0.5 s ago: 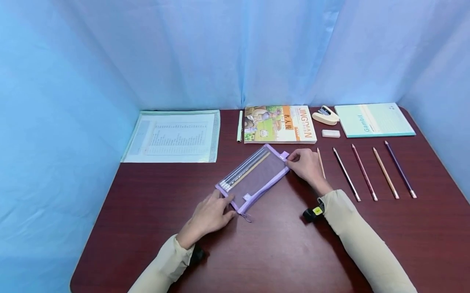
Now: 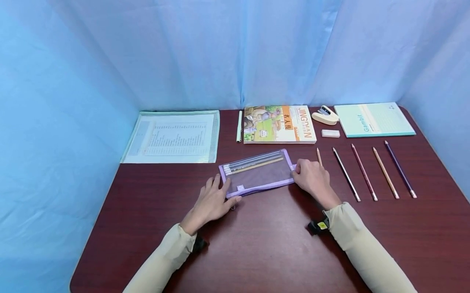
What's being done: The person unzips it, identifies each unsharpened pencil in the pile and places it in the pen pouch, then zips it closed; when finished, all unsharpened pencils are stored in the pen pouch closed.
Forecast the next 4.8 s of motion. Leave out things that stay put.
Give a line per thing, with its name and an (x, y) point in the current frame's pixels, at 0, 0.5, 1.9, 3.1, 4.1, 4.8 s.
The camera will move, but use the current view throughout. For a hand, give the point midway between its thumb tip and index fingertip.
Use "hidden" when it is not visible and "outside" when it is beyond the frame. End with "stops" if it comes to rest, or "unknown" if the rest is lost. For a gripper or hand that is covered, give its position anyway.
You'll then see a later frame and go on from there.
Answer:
purple mesh pen pouch: (258, 173) (261, 167) (264, 163) stops
left hand: (239, 186) (239, 169) (235, 164) stops
right hand: (300, 172) (304, 173) (233, 186) (250, 179) (281, 179) (298, 179)

